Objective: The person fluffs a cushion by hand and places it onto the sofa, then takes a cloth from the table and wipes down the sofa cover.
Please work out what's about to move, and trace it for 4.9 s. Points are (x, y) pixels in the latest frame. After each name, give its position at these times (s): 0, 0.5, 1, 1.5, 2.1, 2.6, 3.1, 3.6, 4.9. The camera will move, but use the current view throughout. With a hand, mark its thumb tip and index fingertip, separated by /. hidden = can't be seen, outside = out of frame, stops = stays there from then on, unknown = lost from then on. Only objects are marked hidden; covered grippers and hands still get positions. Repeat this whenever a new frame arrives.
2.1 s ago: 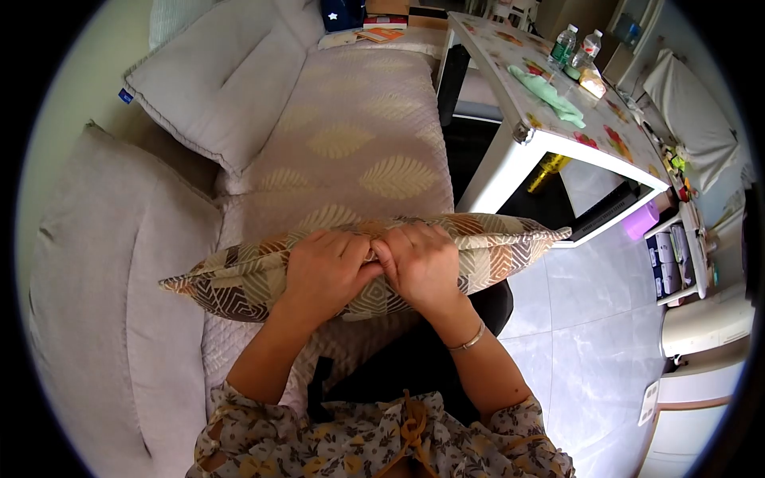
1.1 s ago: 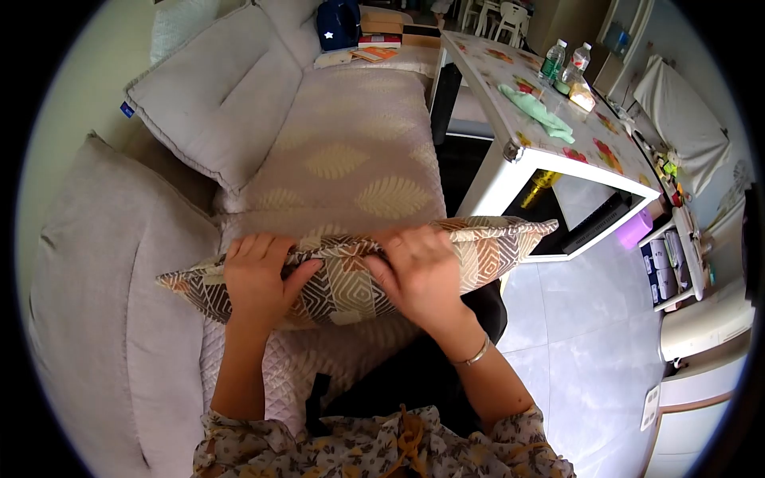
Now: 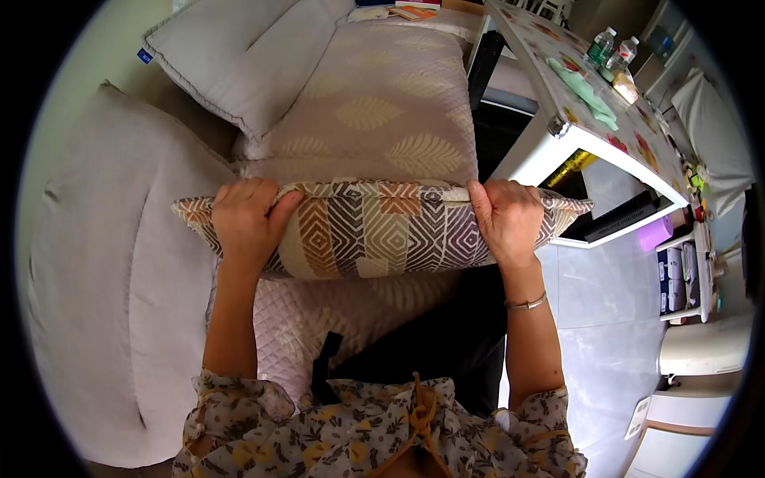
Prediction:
geometric patterned cushion: (380, 229) (385, 239) (385, 233) (385, 232) (391, 231) (391, 234) (389, 245) (393, 245) (432, 256)
left hand: (299, 197)/(273, 197) (392, 229)/(375, 205) (286, 202)/(262, 196) (230, 202)/(218, 196) (207, 195)/(206, 201) (319, 227)/(285, 191) (385, 243)/(366, 229) (390, 296)/(376, 264) (275, 331)/(273, 251)
right hand: (470, 186)/(489, 202) (395, 214)/(411, 209) (430, 219)/(461, 208) (493, 193)/(516, 195) (558, 194)/(560, 199) (520, 195)/(530, 202) (397, 238)/(420, 231) (393, 301)/(421, 253) (565, 253)/(556, 237)

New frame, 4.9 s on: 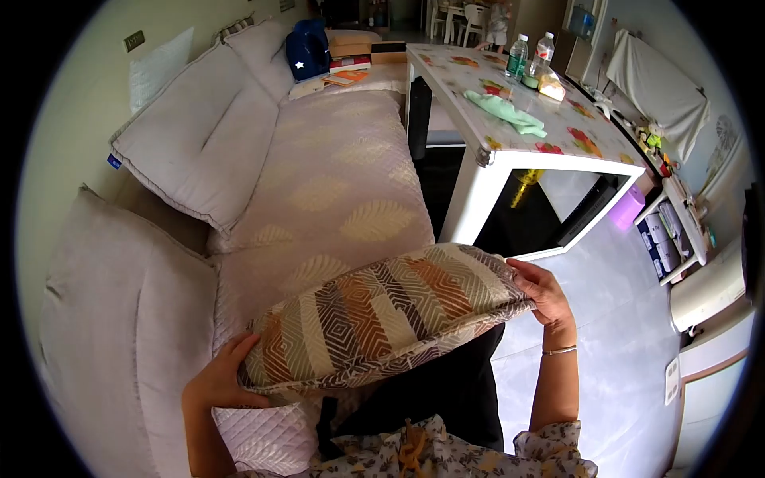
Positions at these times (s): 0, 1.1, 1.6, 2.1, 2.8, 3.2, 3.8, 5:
geometric patterned cushion: (385, 318) (346, 298) (333, 295) (334, 318) (325, 331) (320, 328) (331, 325) (263, 328)
left hand: (267, 404)/(253, 338) (178, 319)/(195, 311) (156, 322)/(171, 307) (157, 347)/(177, 338) (225, 369)/(243, 379) (234, 366)/(252, 375) (231, 362)/(249, 368) (137, 358)/(141, 348)
right hand: (515, 278)/(506, 264) (483, 240)/(475, 243) (461, 238)/(463, 234) (478, 253)/(469, 242) (489, 249)/(467, 251) (475, 270)/(463, 260) (479, 274)/(467, 260) (433, 302)/(415, 283)

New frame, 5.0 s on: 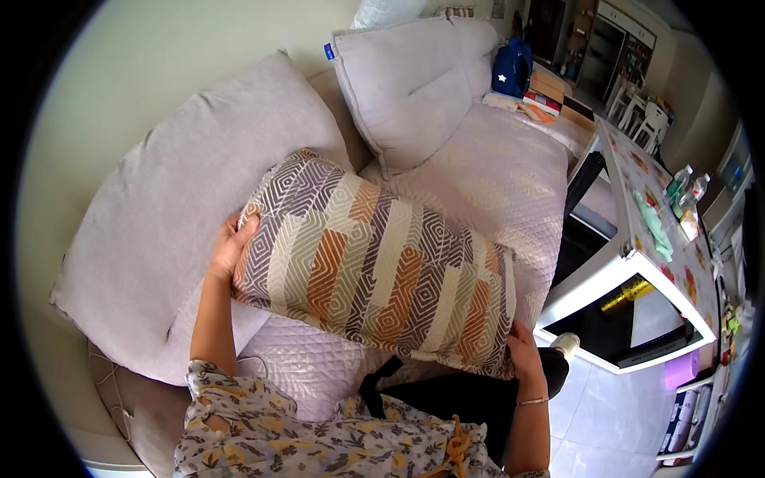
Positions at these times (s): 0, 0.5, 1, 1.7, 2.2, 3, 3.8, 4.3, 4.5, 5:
geometric patterned cushion: (377, 265) (364, 259) (274, 201) (124, 128) (133, 116) (139, 125) (149, 125) (146, 143) (145, 132) (139, 109)
large grey sofa back cushion: (191, 221) (191, 221) (191, 221) (191, 221) (191, 221) (191, 221) (251, 214) (246, 212) (242, 209) (244, 206)
left hand: (255, 217)/(258, 213) (238, 217)/(243, 210) (112, 205)/(119, 193) (43, 266)/(48, 266) (135, 158)/(143, 124) (167, 160)/(174, 142) (194, 141)/(181, 149) (171, 128)/(161, 117) (160, 140)/(141, 109) (96, 112)/(88, 107)
right hand: (504, 335)/(502, 313) (501, 325)/(496, 306) (470, 239)/(464, 216) (431, 234)/(420, 229) (487, 299)/(480, 297) (466, 331)/(470, 325) (467, 332)/(470, 327) (469, 333)/(472, 329) (469, 333)/(472, 329) (475, 334)/(475, 330)

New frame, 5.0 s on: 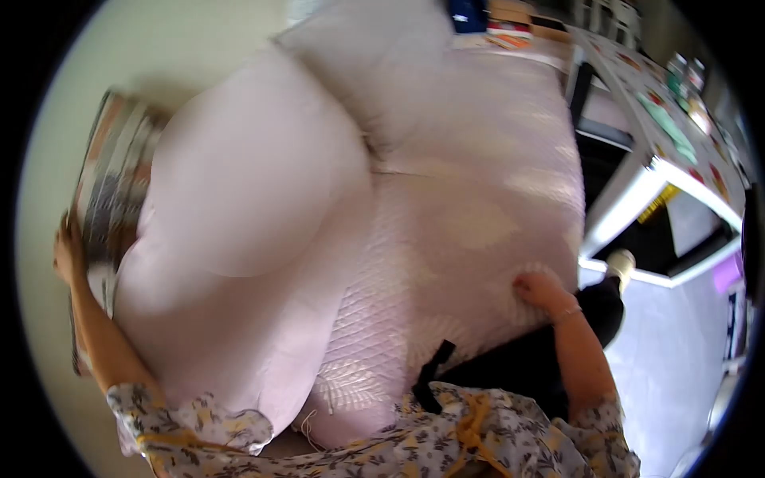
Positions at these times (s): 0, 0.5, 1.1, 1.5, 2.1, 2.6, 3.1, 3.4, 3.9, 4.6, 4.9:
geometric patterned cushion: (110, 197) (134, 212) stops
light green cloth: (669, 128) (669, 128) (669, 128) (669, 128) (669, 128) (669, 128) (669, 128) (669, 128) (636, 116) (497, 231) (527, 230)
large grey sofa back cushion: (245, 239) (284, 220) (237, 245) (234, 257) (239, 284) (258, 280) (305, 206) stops
left hand: (74, 218)/(67, 217) (315, 269)/(321, 211) (208, 162)/(201, 141) (212, 178)/(197, 156) (166, 259)/(164, 274) (163, 256)/(156, 261) (373, 239)/(378, 225) (406, 245)/(403, 229) stops
right hand: (519, 291)/(517, 286) (515, 293)/(513, 287) (510, 288)/(512, 280) (513, 293)/(513, 285) (516, 298)/(514, 291) (510, 297)/(509, 290) (584, 207)/(600, 181) (661, 130)/(672, 119) (641, 135)/(644, 130) (501, 232)/(492, 219) (518, 228)/(517, 222)

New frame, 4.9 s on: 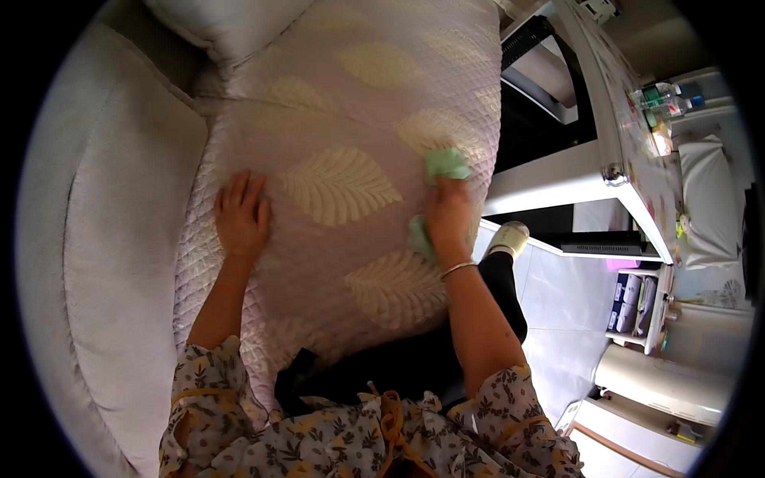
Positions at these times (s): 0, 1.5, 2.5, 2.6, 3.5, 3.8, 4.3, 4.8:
light green cloth: (440, 191) (348, 101) (365, 72) (364, 75) (428, 40) (418, 73) (406, 102) (417, 90)
left hand: (263, 201)/(261, 178) (299, 197)/(275, 173) (289, 56)/(295, 43) (298, 48)/(304, 34) (297, 46)/(307, 33) (298, 44)/(308, 30) (397, 60)/(403, 78) (398, 47)/(398, 51)
right hand: (434, 193)/(435, 183) (367, 95)/(366, 91) (370, 90)/(360, 82) (367, 96)/(358, 86) (440, 28)/(434, 20) (429, 60)/(424, 51) (434, 88)/(421, 81) (449, 92)/(447, 80)

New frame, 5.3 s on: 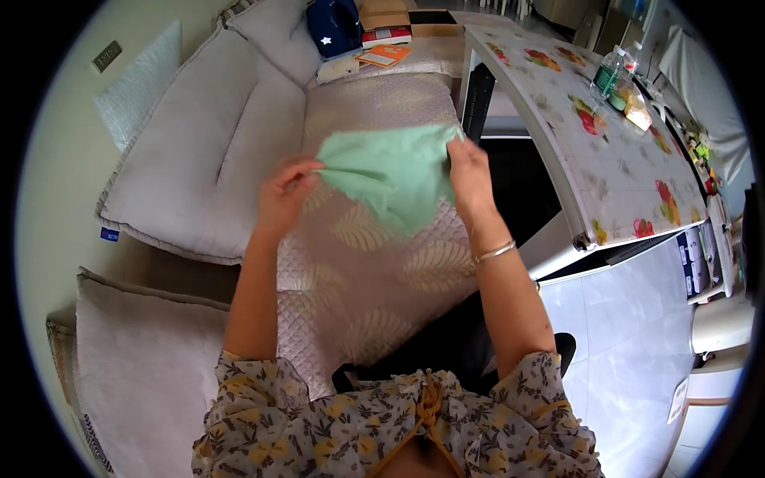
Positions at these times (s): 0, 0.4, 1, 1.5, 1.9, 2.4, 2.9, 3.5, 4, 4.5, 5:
light green cloth: (392, 173) (415, 258) (381, 190) (408, 222) (405, 218) (421, 205) (439, 163) (437, 164) (424, 214) (391, 247) (366, 230)
left hand: (308, 178)/(313, 169) (383, 276)/(381, 236) (312, 198)/(325, 181) (390, 241)/(399, 217) (415, 231)/(417, 212) (431, 201)/(431, 183) (449, 146)/(446, 133) (441, 166)/(442, 151) (424, 236)/(424, 216) (392, 279)/(382, 258) (365, 246)/(353, 226)
right hand: (446, 136)/(432, 146) (384, 250)/(388, 249) (467, 182)/(456, 173) (435, 236)/(432, 213) (422, 229)/(423, 209) (438, 196)/(445, 179) (455, 143)/(461, 132) (448, 165)/(450, 151) (432, 236)/(434, 218) (405, 270)/(396, 254) (371, 238)/(360, 223)

